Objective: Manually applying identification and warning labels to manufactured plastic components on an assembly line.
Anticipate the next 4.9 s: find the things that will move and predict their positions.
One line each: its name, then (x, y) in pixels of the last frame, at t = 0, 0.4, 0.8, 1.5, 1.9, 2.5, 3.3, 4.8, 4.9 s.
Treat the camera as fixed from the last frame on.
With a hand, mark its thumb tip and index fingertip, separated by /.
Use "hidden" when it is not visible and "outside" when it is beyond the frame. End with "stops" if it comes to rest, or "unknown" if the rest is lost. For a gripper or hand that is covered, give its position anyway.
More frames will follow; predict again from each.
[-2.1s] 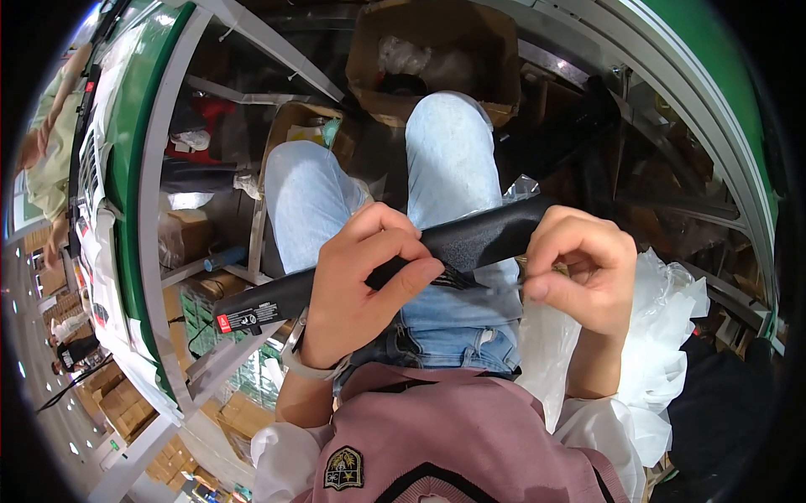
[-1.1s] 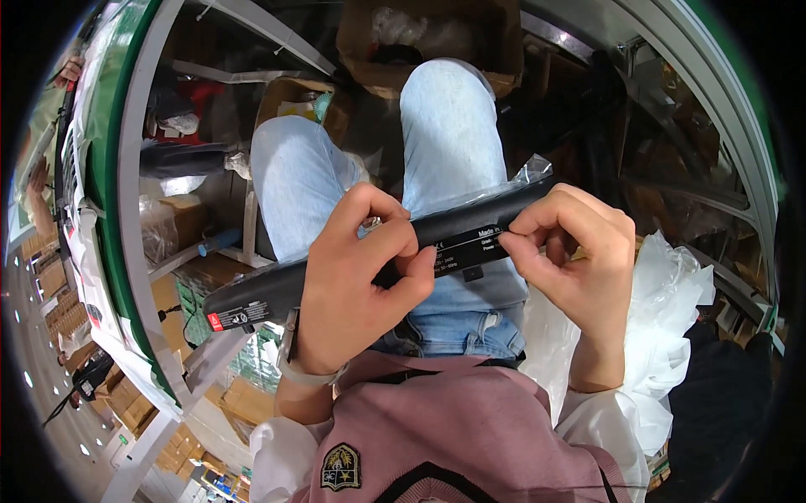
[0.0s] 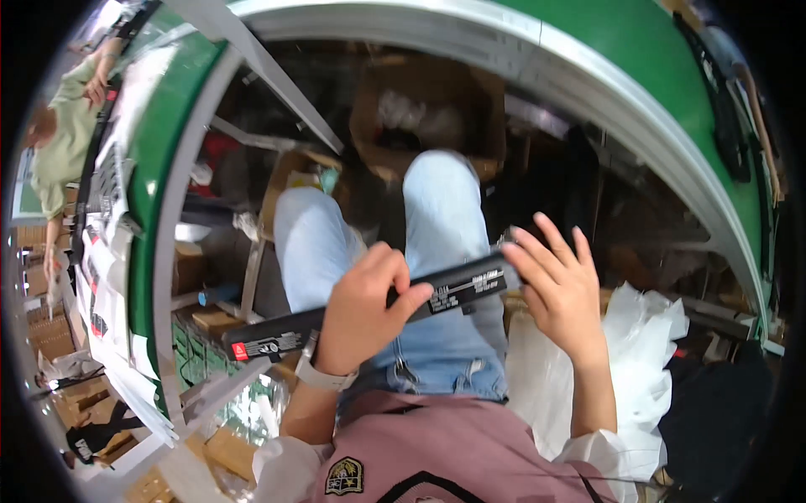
black plastic panel with circuit board: (390, 306) (352, 365) outside outside outside outside hidden hidden hidden
black plastic panel with circuit board: (723, 111) (723, 111) (723, 111) (719, 105) (671, 47) (367, 271) (357, 298) stops
sheet of black labels: hidden (126, 173) (126, 173) (126, 173) (126, 173) (126, 173) (122, 191) (207, 314) (227, 310)
black identification label: hidden hidden hidden hidden hidden hidden hidden (205, 267) (198, 209)
left hand: (427, 293)/(397, 290) (376, 437)/(357, 452) (379, 361)/(378, 365) (366, 271)/(370, 283) (280, 259)/(299, 255) (286, 341)/(299, 339) (151, 303)/(155, 281) (207, 280)/(193, 259) (201, 279)/(198, 259)
right hand: (520, 293)/(501, 258) (579, 248)/(564, 225) (576, 1)/(574, 10) (735, 156)/(730, 158) (723, 170)/(716, 159) (516, 191)/(514, 173) (146, 191)/(113, 204) (223, 264)/(208, 263) (235, 252)/(230, 241)

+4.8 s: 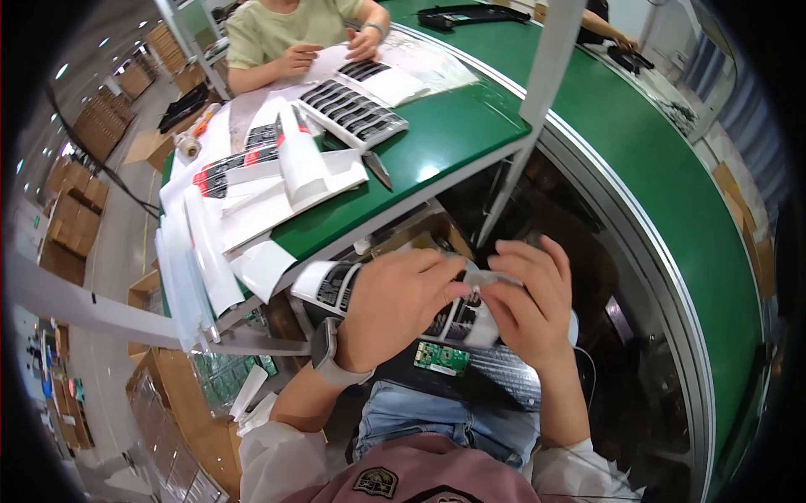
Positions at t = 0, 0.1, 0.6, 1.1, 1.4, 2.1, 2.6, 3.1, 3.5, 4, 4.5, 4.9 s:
black plastic panel with circuit board: (466, 368) (466, 368) (466, 368) (466, 368) (466, 368) (466, 368) (469, 363) (485, 360) (501, 339) (486, 341) stops
sheet of black labels: (397, 302) (416, 313) (427, 162) (423, 105) (423, 105) (423, 105) (423, 105) hidden hidden hidden hidden hidden
white backing sheet for warning labels: (301, 157) (301, 157) (301, 157) (311, 161) (299, 84) (298, 158) (280, 175) stops
black identification label: (476, 283) (520, 251) (489, 118) (461, 45) outside (499, 70) (589, 312) (580, 303) (521, 284) hidden hidden hidden
red and black warning label: hidden hidden hidden (300, 121) (304, 80) (407, 160) (524, 329) (477, 366) (464, 332) (443, 329) stops
left hand: (461, 290)/(459, 265) (455, 284)/(450, 265) (337, 171)/(328, 153) (297, 119)/(280, 109) (292, 86)/(283, 56) (299, 97)/(283, 88) (422, 335)/(423, 302) (416, 365)/(437, 339) (419, 333)/(433, 316) (414, 317)/(400, 318) (412, 319)/(398, 319) (413, 322)/(381, 318)
right hand: (489, 292)/(495, 286) (525, 298)/(534, 291) (493, 156)/(527, 104) (457, 106)/(470, 62) (380, 83)/(404, 14) (481, 177)/(511, 119) (563, 357)/(588, 323) (534, 385)/(570, 342) (508, 345)/(526, 308) (483, 336)/(497, 304) stops

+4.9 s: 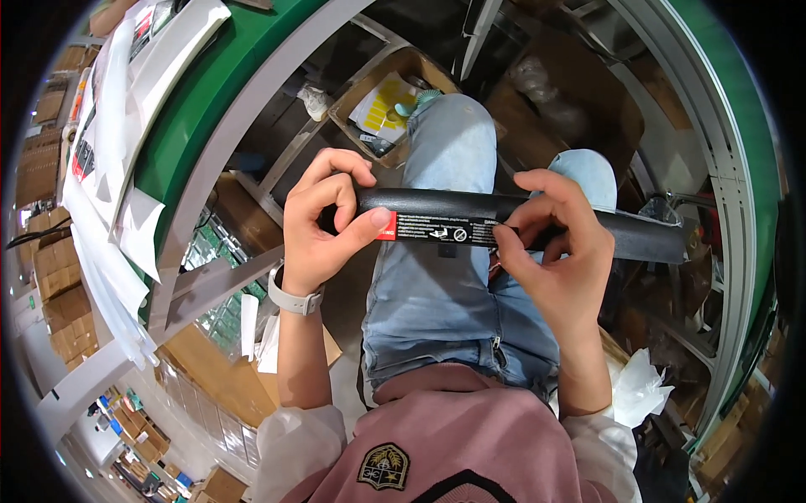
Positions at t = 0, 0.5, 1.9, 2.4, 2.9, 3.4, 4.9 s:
black plastic panel with circuit board: (504, 223) (507, 226) (754, 288) (751, 280) (747, 277) (740, 277) (712, 290)
black identification label: hidden (515, 76) (661, 276) (639, 258) (636, 262) (634, 266) (624, 239)
red and black warning label: (437, 230) (426, 233) (579, 237) (555, 231) (554, 232) (547, 235) (437, 191)
left hand: (386, 220)/(334, 226) (384, 223)/(335, 229) (656, 253)/(651, 228) (630, 245)/(615, 241) (627, 252)/(611, 250) (621, 254)/(611, 256) (673, 268)/(658, 266)
right hand: (505, 231)/(520, 180) (486, 246)/(510, 165) (671, 298)/(672, 291) (655, 260)/(659, 262) (650, 266)/(656, 265) (648, 269)/(654, 267) (648, 254)/(648, 228)

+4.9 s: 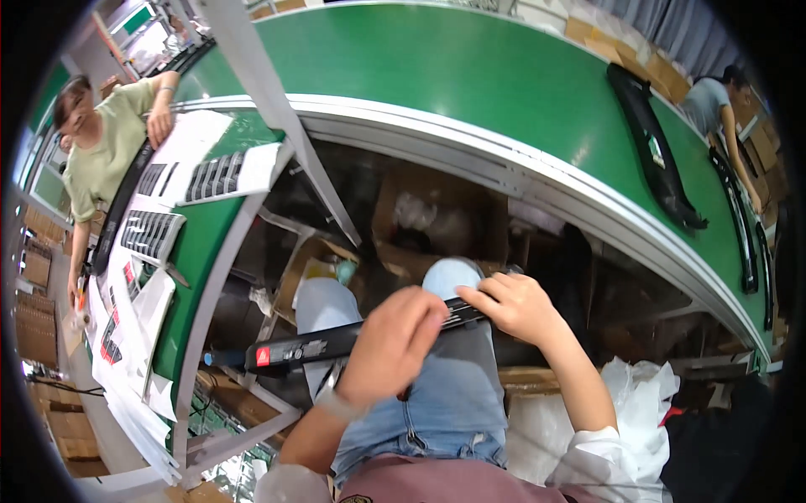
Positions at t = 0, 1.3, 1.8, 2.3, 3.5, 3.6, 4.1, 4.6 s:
black plastic panel with circuit board: (365, 337) (434, 9) (434, 9) hidden hidden hidden hidden hidden
black plastic panel with circuit board: (654, 145) (635, 124) (563, 159) (369, 394) (382, 384) stops
sheet of black labels: (229, 175) (229, 175) (229, 175) (229, 175) (218, 175) (218, 181) (234, 192) (199, 178)
black identification label: hidden hidden hidden hidden (254, 160) (252, 165) (240, 175) hidden
left hand: (438, 322)/(431, 327) (314, 344)/(317, 338) (488, 271)/(462, 206) (322, 382)/(335, 363) (235, 163)/(234, 156) (236, 168)/(235, 160) (227, 163)/(226, 166) (163, 172)/(161, 171)
right hand: (493, 305)/(471, 290) (638, 182)/(645, 168) (460, 357)/(461, 340) (335, 396)/(310, 392) (262, 159)/(254, 144) (261, 162)/(254, 148) (240, 154)/(237, 145) (251, 145)/(243, 111)

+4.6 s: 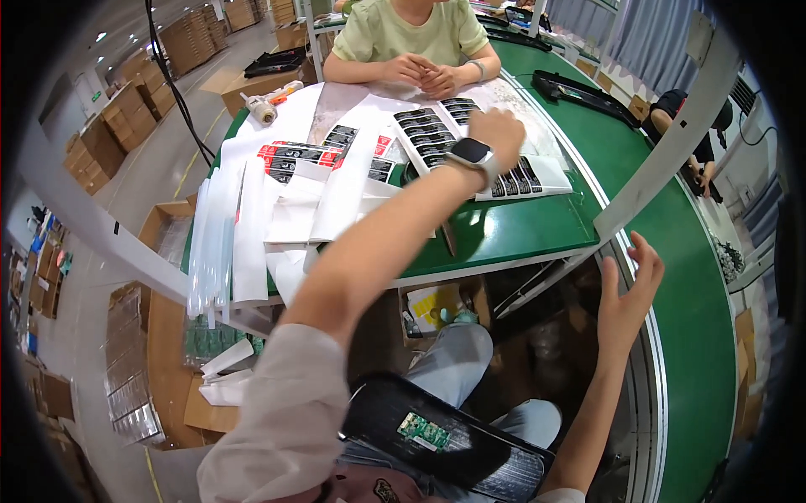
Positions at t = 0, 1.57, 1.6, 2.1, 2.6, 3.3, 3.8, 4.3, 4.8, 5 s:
black plastic panel with circuit board: (443, 440) (443, 440) (443, 440) (443, 440) (443, 440) (443, 440) (443, 440) (441, 438) (459, 434) (451, 434)
white backing sheet for warning labels: (345, 182) (429, 276) (428, 277) (436, 276) (256, 235) hidden hidden hidden hidden hidden
black identification label: hidden (445, 181) (444, 182) (489, 163) hidden hidden (584, 360) (564, 386) (528, 406) (519, 402)
red and black warning label: hidden hidden hidden (456, 262) (556, 284) (503, 399) (493, 407) (523, 406) (431, 441) (439, 431)
left hand: (503, 138)/(500, 133) (435, 290)/(427, 274) (435, 292)/(427, 274) (417, 300)/(417, 257) (253, 188)/(234, 160) (460, 389)/(462, 383) (455, 390)/(455, 385) (407, 383)/(419, 375) (400, 419)/(422, 394) (403, 416)/(400, 407)
right hand: (613, 259)/(633, 236) (450, 281)/(453, 207) (449, 283)/(454, 210) (478, 229)/(506, 189) (589, 246)/(636, 243) (543, 407)/(588, 363) (538, 420)/(575, 391) (530, 429)/(560, 415) (472, 469)/(515, 447) (473, 456)/(513, 432)

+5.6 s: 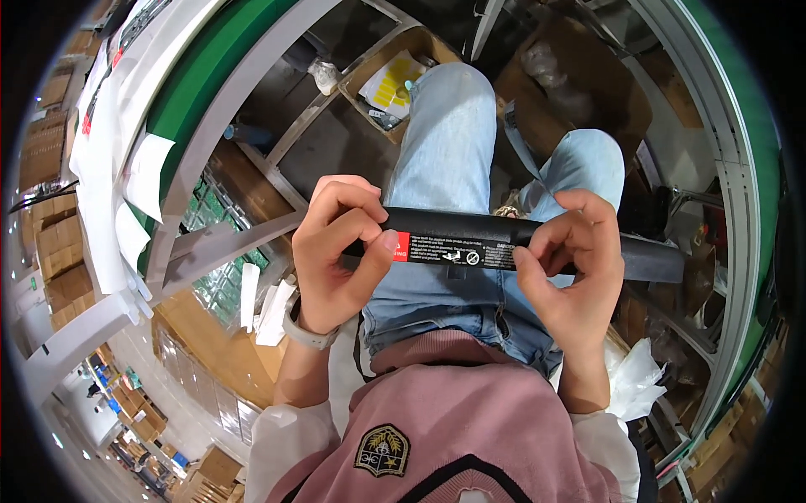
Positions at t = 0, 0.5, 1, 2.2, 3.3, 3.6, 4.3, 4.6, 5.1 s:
black plastic panel with circuit board: (491, 241) (495, 244) (498, 249) (537, 243) (517, 258) (518, 260) (522, 255) (519, 239) (688, 124)
black identification label: (523, 148) (513, 153) (500, 150) (664, 294) (627, 278) (626, 281) (620, 279) (614, 271) hidden
red and black warning label: (453, 251) (451, 250) (445, 255) (525, 275) (539, 271) (539, 277) (529, 272) (467, 265) hidden
left hand: (391, 241)/(369, 246) (390, 240)/(354, 251) (387, 238)/(342, 243) (636, 255)/(632, 241) (609, 266)/(604, 266) (604, 271)/(590, 264) (605, 270)/(580, 254) (612, 229)/(590, 230) outside/(642, 501)
right hand: (521, 249)/(558, 195) (518, 250)/(550, 194) (519, 254)/(542, 188) (680, 300)/(676, 293) (646, 285)/(649, 278) (645, 284)/(650, 281) (645, 285)/(662, 278) (624, 298)/(633, 267) (740, 276)/(751, 261)

